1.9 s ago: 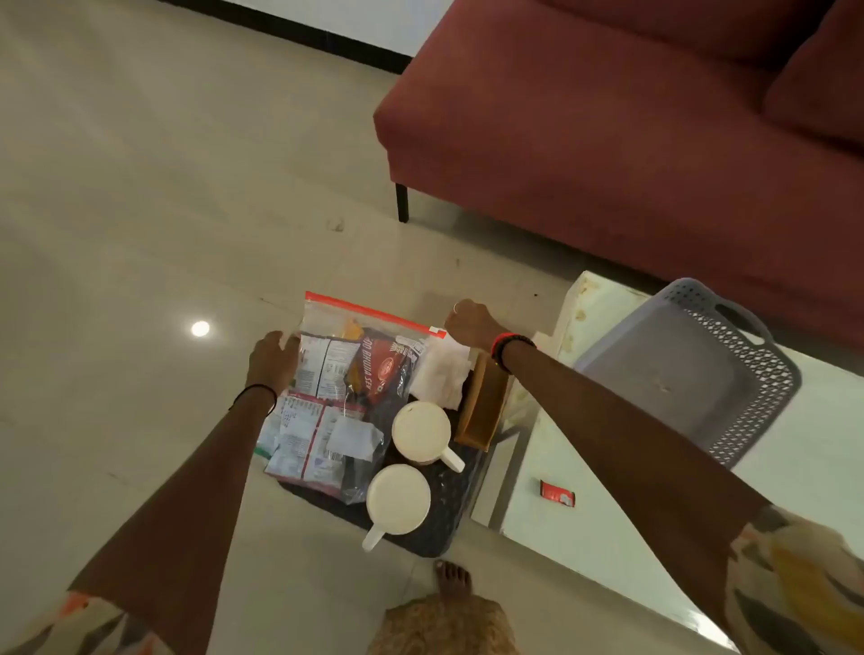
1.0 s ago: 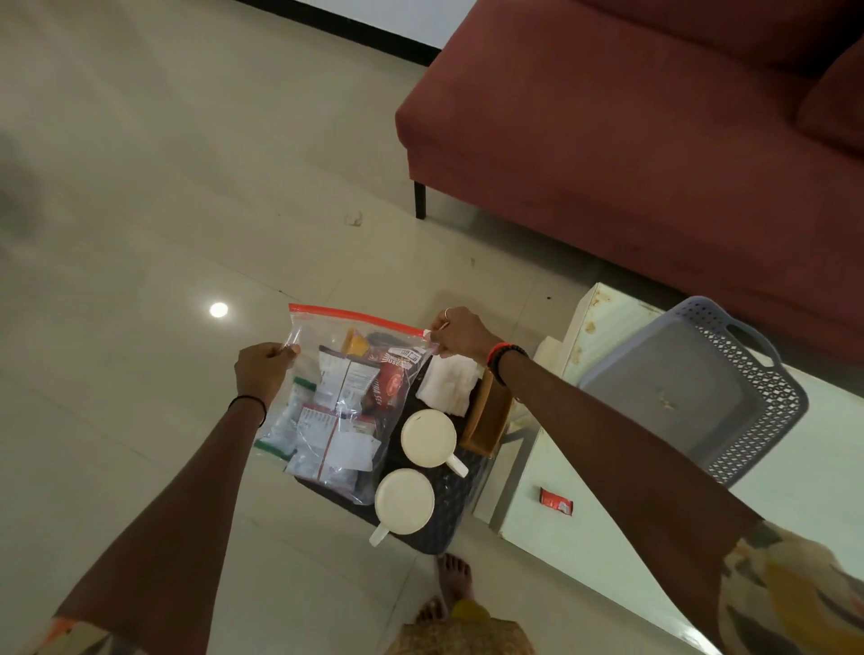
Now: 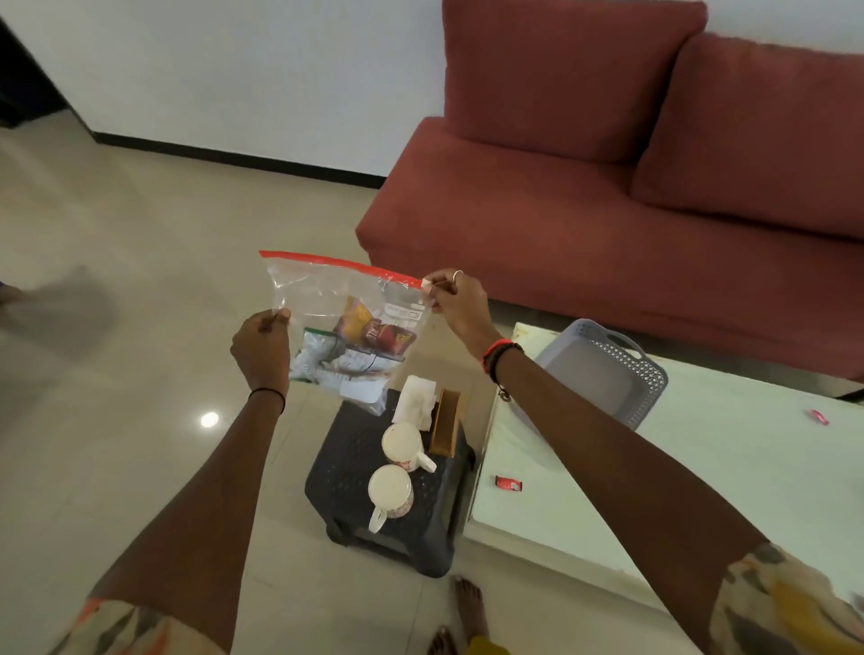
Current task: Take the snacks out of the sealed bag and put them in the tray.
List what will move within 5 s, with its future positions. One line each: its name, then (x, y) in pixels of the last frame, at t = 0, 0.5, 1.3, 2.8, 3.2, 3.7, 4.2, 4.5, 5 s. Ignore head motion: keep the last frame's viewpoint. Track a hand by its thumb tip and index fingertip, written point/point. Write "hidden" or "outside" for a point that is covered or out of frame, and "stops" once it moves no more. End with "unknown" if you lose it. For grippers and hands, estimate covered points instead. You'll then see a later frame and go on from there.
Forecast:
clear zip bag with red seal: (348, 328) (527, 340) (712, 429) (720, 414) (737, 424) (722, 420) (706, 416) (697, 417) (712, 427)
orange and red snack packet: (375, 328) (571, 347) (738, 437) (740, 427) (761, 432) (726, 428) (735, 428) (729, 431) (719, 436)
white snack packet with black trim: (362, 363) (547, 383) hidden hidden hidden hidden hidden hidden hidden
white snack packet with green trim: (316, 357) (504, 366) hidden hidden (700, 426) hidden hidden hidden (706, 404)
white snack packet with red trim: (354, 386) (534, 401) hidden hidden hidden hidden hidden hidden hidden
left hand: (285, 310)/(283, 314) (464, 324)/(455, 325) (725, 388)/(718, 365) (724, 363)/(723, 359) (673, 360)/(676, 348) (684, 345)/(689, 339) (678, 346)/(674, 339) (676, 346)/(675, 335) (680, 346)/(635, 350)
right hand: (436, 288)/(433, 286) (628, 301)/(619, 298) (756, 384)/(742, 377) (779, 388)/(769, 375) (759, 373)/(745, 375) (762, 385)/(747, 382) (723, 368)/(710, 369) (736, 367)/(714, 363) (722, 368)/(707, 367)

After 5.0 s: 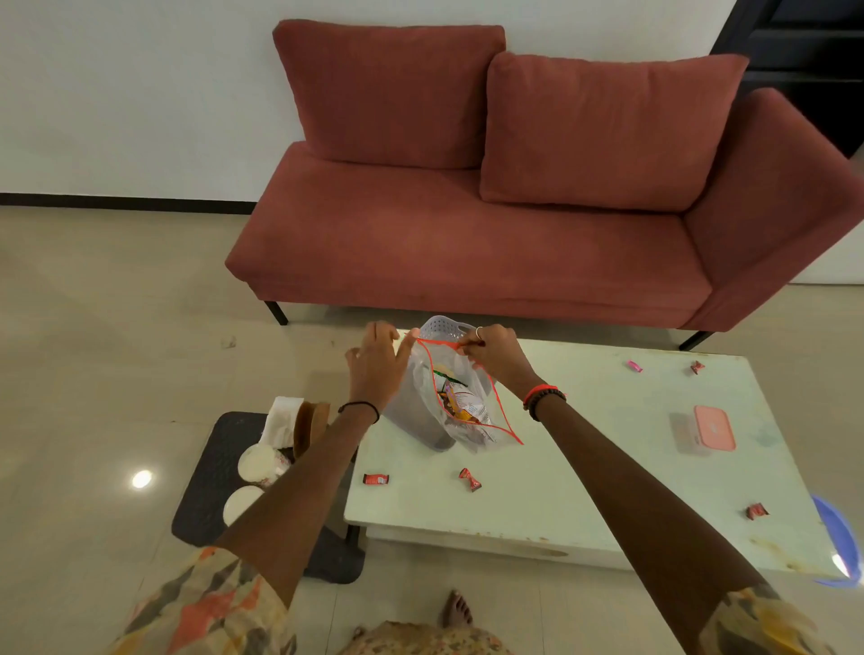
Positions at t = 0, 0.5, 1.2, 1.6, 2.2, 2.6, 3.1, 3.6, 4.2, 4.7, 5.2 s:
clear zip bag with red seal: (460, 397) (453, 401) (422, 389) (412, 370) (395, 324) (383, 286) (371, 290) (367, 298) (365, 305) (375, 308) (383, 312)
orange and red snack packet: (456, 404) (442, 409) (417, 389) (409, 375) (395, 302) (434, 250) (444, 321) stops
white snack packet with green trim: (447, 380) (439, 387) hidden hidden hidden (369, 285) (363, 292) (359, 298) (357, 304) (362, 300) (377, 304)
left hand: (420, 337)/(397, 345) (424, 363)/(415, 379) (404, 347)/(404, 360) (398, 334)/(398, 345) (371, 273)/(367, 286) (353, 252)/(352, 263) (343, 258)/(342, 272) (338, 263)/(339, 276) (338, 273)/(339, 286) (348, 279)/(349, 292) (367, 291)/(366, 303)
right hand: (468, 347)/(462, 348) (463, 353)/(457, 352) (418, 385)/(429, 396) (412, 367)/(415, 371) (424, 300)/(415, 297) (458, 264)/(462, 255) (465, 325)/(459, 319) (465, 335)/(462, 333) (466, 328)/(463, 322) (395, 278)/(392, 275) (385, 328)/(387, 341)

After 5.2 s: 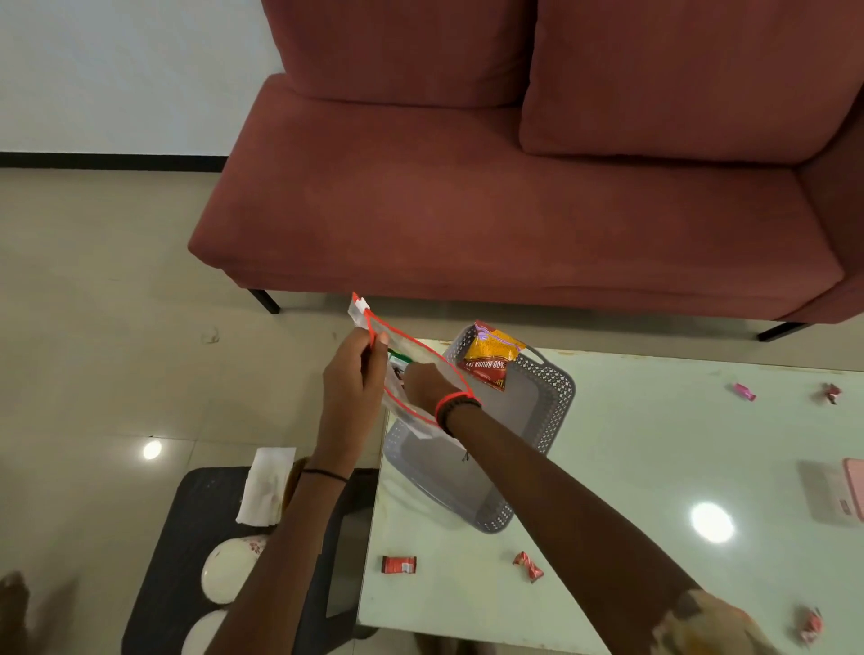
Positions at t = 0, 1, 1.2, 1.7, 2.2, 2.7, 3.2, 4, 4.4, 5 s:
clear zip bag with red seal: (409, 378) (425, 411) (418, 396) (387, 362) (383, 334) (381, 325) (390, 331) (494, 424) (494, 448) (406, 386)
white snack packet with black trim: hidden (413, 413) (411, 379) (552, 318) (539, 385) (532, 379) (541, 377) stops
white snack packet with green trim: (398, 363) hidden hidden (385, 367) (389, 339) (386, 327) (388, 324) hidden hidden (464, 355)
left hand: (380, 340)/(379, 364) (387, 367)/(388, 387) (371, 346)/(374, 367) (339, 304)/(343, 324) (333, 279)/(339, 304) (337, 272)/(339, 294) (348, 276)/(352, 291) (461, 379)/(452, 402) (464, 403)/(461, 423) (350, 309)/(350, 332)
right hand: (409, 378)/(413, 397) (417, 395)/(423, 396) (424, 368)/(440, 346) (552, 286)/(578, 304) (528, 368)/(546, 361) (527, 373)/(536, 350) (526, 323)/(532, 313) (461, 400)/(457, 402) (470, 414)/(463, 419) (502, 307)/(501, 312)

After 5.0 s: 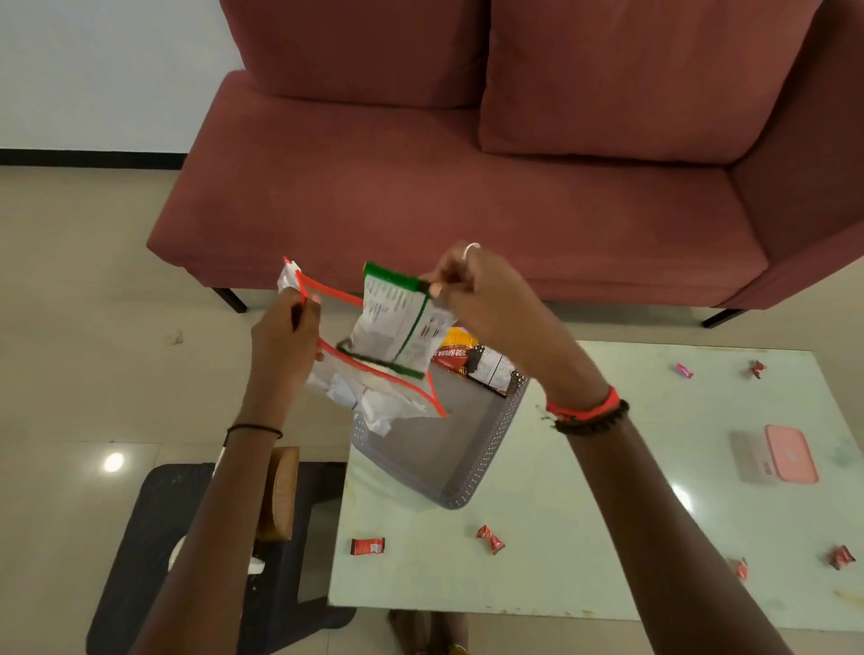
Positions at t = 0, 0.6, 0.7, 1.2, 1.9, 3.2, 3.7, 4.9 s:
clear zip bag with red seal: (362, 365) (315, 320) (312, 319) (309, 314) (312, 324) (324, 348) (342, 353) (385, 379)
white snack packet with green trim: (400, 321) (456, 324) (449, 341) (441, 353) (441, 357) (443, 364) stops
white snack packet with red trim: (367, 398) (330, 354) (330, 351) (332, 345) (335, 351) (345, 372) hidden (387, 339)
left hand: (307, 293)/(308, 315) (262, 267)/(267, 291) (262, 266)/(267, 289) (260, 268)/(264, 284) (266, 278)/(269, 289) (278, 302)/(280, 314) (323, 321)/(325, 338) (335, 313)/(334, 334)
right hand: (441, 285)/(438, 288) (486, 318)/(479, 319) (479, 333)/(473, 334) (463, 343)/(455, 347) (468, 336)/(467, 346) (443, 306)/(445, 304) (370, 379)/(368, 378) (402, 314)/(405, 317)

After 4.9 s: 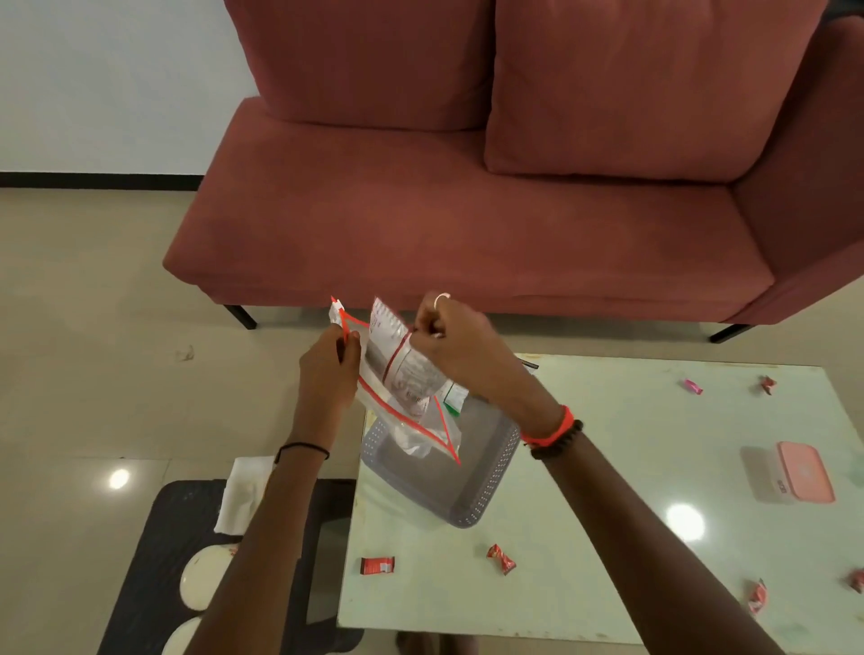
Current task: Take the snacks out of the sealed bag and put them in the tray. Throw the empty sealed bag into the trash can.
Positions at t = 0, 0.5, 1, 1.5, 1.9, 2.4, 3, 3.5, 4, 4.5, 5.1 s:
clear zip bag with red seal: (398, 396) (365, 379) (373, 369) (374, 359) (377, 363) (394, 367) (441, 426) (518, 478) (792, 619) outside outside
white snack packet with red trim: (402, 357) (491, 311) (494, 401) stops
left hand: (351, 331)/(348, 352) (318, 318)/(323, 336) (327, 307)/(328, 323) (326, 297)/(324, 308) (329, 301)/(328, 312) (349, 310)/(350, 325) (397, 369)/(399, 389) (477, 434)/(480, 446) (627, 508)/(620, 521) (825, 602)/(822, 594) outside
right hand: (417, 333)/(420, 335) (518, 299)/(509, 295) (513, 389)/(506, 391) (519, 369)/(516, 375) (525, 375)/(524, 376) (469, 441)/(480, 391) (491, 428)/(476, 416) (538, 473)/(522, 450) (789, 584)/(806, 587) outside outside

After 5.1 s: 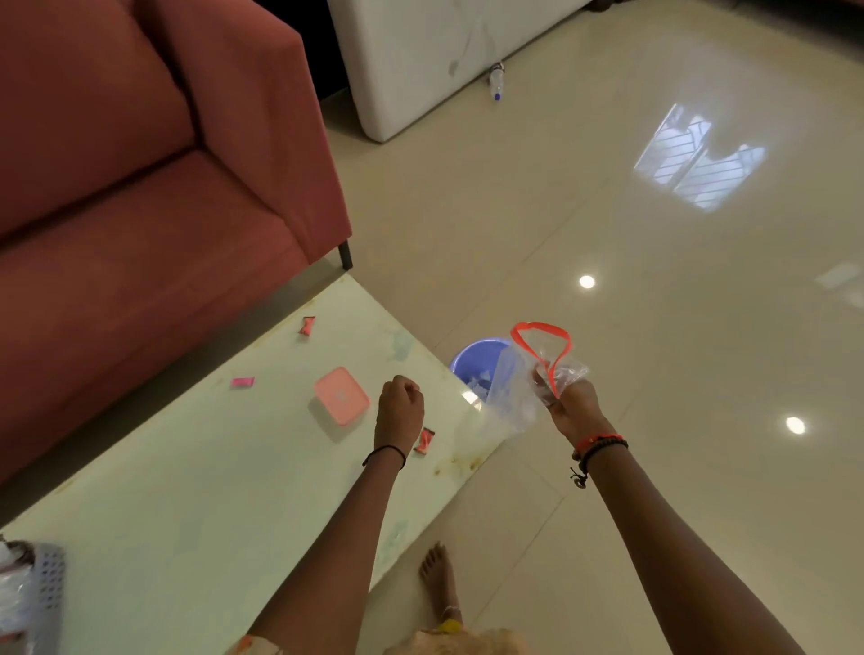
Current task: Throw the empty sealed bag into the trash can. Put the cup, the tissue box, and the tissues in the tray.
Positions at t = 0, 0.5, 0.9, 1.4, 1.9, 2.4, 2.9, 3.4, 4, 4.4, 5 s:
clear zip bag with red seal: (527, 378) (513, 352) (488, 371) (482, 371) (487, 378) (491, 375) (491, 375) (491, 375) (491, 375) hidden hidden
left hand: (412, 388)/(415, 388) (431, 335)/(433, 336) (438, 319)/(440, 319) (435, 313)/(438, 313) (426, 315)/(428, 315) (409, 325)/(412, 325) (317, 385)/(315, 379) (148, 624)/(145, 612) outside outside outside
right hand: (542, 379)/(543, 366) (528, 358)/(526, 348) (500, 391)/(510, 381) (496, 390)/(494, 394) (493, 394)/(483, 384) (500, 365)/(492, 367) (419, 354)/(402, 348) (249, 511)/(229, 507) outside outside outside

